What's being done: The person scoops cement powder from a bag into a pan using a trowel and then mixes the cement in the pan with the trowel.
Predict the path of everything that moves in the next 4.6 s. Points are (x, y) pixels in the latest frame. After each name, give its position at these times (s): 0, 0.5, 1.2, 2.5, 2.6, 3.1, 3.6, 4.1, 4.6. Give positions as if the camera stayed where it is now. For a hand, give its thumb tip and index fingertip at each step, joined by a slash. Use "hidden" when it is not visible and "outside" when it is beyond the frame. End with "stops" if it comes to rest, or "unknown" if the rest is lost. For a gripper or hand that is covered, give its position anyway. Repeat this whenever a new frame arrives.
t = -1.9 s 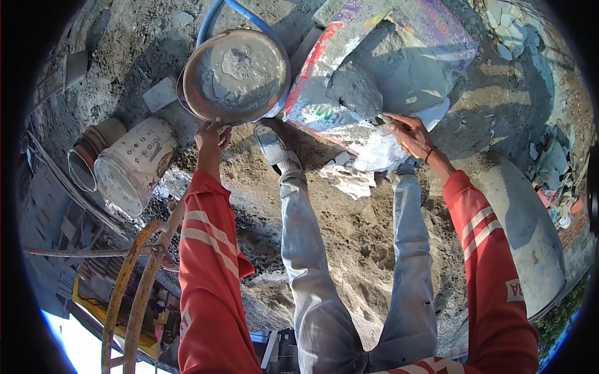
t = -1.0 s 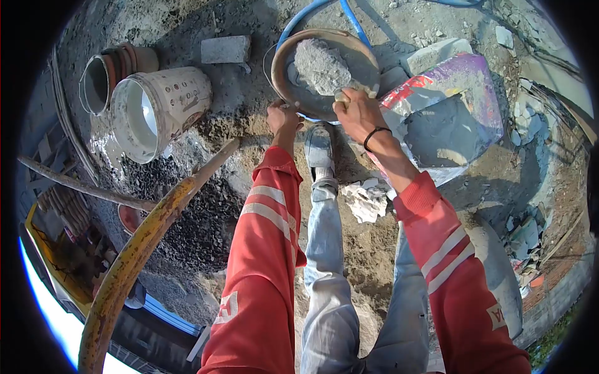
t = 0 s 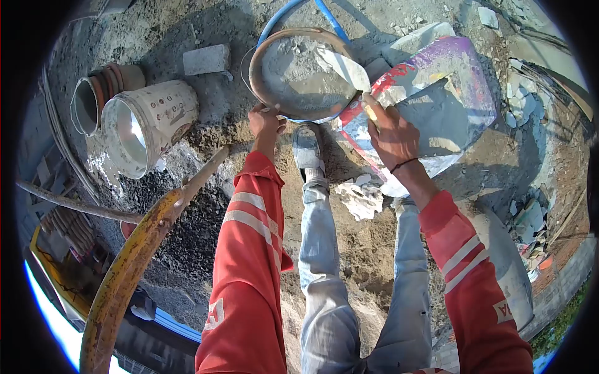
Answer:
metal trowel with wooden handle: (351, 75) (459, 133) (423, 118) (324, 81) (332, 80) (447, 119) (419, 131) (416, 142) (405, 129)
right hand: (373, 118)/(372, 97) (455, 166)/(464, 151) (424, 147)/(429, 134) (353, 121)/(346, 96) (361, 124)/(355, 98) (442, 149)/(450, 139) (429, 159)/(433, 147) (427, 170)/(430, 156) (417, 159)/(417, 146)

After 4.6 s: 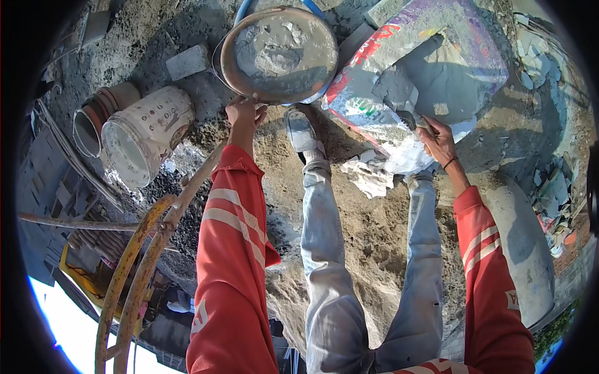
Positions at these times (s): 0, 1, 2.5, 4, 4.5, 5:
metal trowel with wooden handle: (401, 97) (341, 76) (425, 104) (421, 74) (419, 78) (378, 84)
right hand: (418, 130)/(418, 115) (370, 126)/(369, 103) (444, 133)/(444, 121) (420, 103)/(426, 93) (423, 104)/(423, 95) (385, 141)/(391, 118)

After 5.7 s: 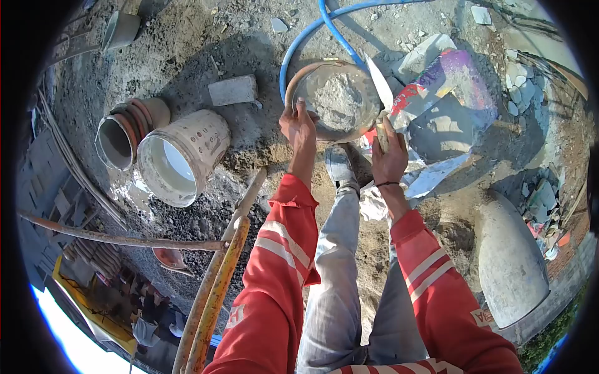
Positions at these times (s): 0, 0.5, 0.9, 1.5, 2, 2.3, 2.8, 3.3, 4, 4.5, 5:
metal trowel with wooden handle: (381, 89) (399, 122) (462, 225) (451, 257) (394, 243) (365, 200) (365, 217) (354, 200) (366, 230) (364, 219) (348, 214)
round brown cement mixing pan: (333, 101) (348, 111) (367, 153) (376, 233) (357, 220) (353, 220) (351, 217) stops
left hand: (302, 96)/(303, 105) (353, 101)/(350, 113) (351, 154)/(347, 164) (358, 239)/(353, 252) (354, 226)/(356, 238) (338, 229)/(339, 243) (322, 221)/(321, 236) (318, 219)/(319, 231) (314, 215)/(314, 227) stops
right hand: (377, 137)/(384, 115) (399, 166)/(407, 146) (455, 256)/(464, 244) (445, 286)/(452, 278) (402, 276)/(407, 261) (370, 212)/(371, 202) (375, 219)/(371, 218) (359, 221)/(362, 210) (368, 259)/(374, 243) (364, 237)/(369, 228) (347, 218)/(349, 218)

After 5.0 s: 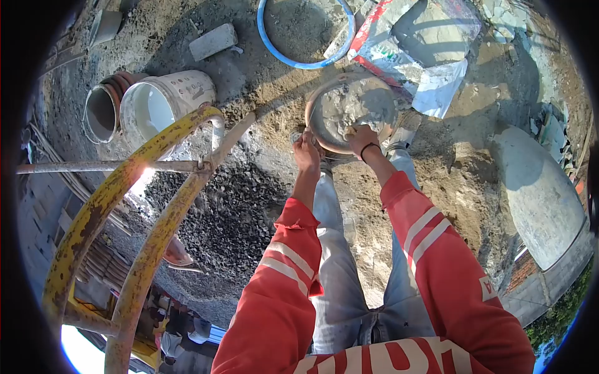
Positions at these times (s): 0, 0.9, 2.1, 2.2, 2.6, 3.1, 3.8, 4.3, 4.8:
metal trowel with wooden handle: (350, 128) (363, 107) (362, 110) (355, 116) (367, 124) (361, 114) (404, 132) (398, 129) (464, 57)
left hand: (306, 126)/(310, 140) (306, 126)/(309, 140) (304, 124)/(309, 136) (304, 124)/(307, 136) (304, 124)/(306, 139) (302, 121)/(305, 137) (303, 112)/(305, 113) (304, 104)/(303, 105) (300, 107)/(300, 108)
right hand: (349, 132)/(352, 134) (369, 122)/(370, 110) (369, 132)/(373, 128) (356, 119)/(359, 120) (390, 124)/(384, 126) (366, 123)/(368, 116) (443, 145)/(439, 135) (428, 155)/(432, 141) (479, 79)/(481, 73)

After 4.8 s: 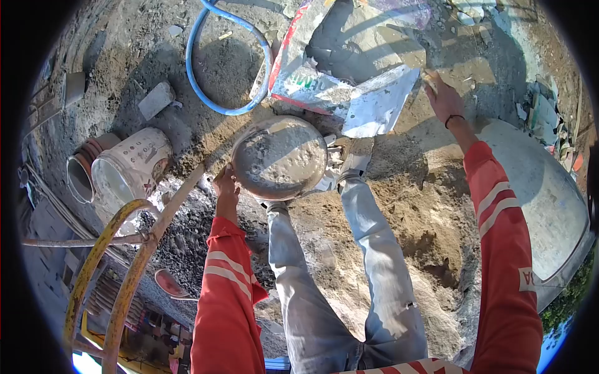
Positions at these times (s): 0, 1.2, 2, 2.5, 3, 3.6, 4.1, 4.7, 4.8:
metal trowel with wooden handle: (404, 58) (340, 70) (340, 118) (271, 183) (370, 91) (347, 47) (339, 48) (281, 170) (274, 182)
right hand: (427, 83)/(431, 73) (362, 83)/(361, 80) (367, 169)/(368, 146) (303, 198)/(302, 200) (396, 137)/(399, 119) (359, 69)/(362, 59) (355, 71)/(355, 63) (321, 207)/(320, 202) (306, 204)/(305, 203)

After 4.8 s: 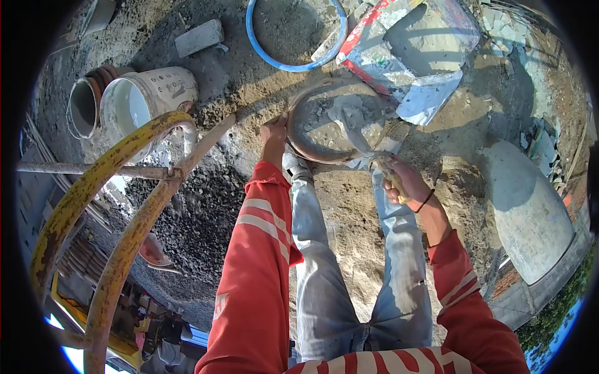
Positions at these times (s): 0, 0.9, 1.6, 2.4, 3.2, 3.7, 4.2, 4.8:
metal trowel with wooden handle: (354, 134) (348, 136) (337, 122) (331, 134) (353, 127) (359, 141) (353, 122) (328, 116)
right hand: (387, 159)/(379, 161) (354, 127)/(354, 132) (338, 137)/(344, 124) (331, 127)/(327, 128) (366, 108)/(364, 111) (370, 167)/(375, 143) (357, 139)/(360, 130) (334, 132)/(336, 128)

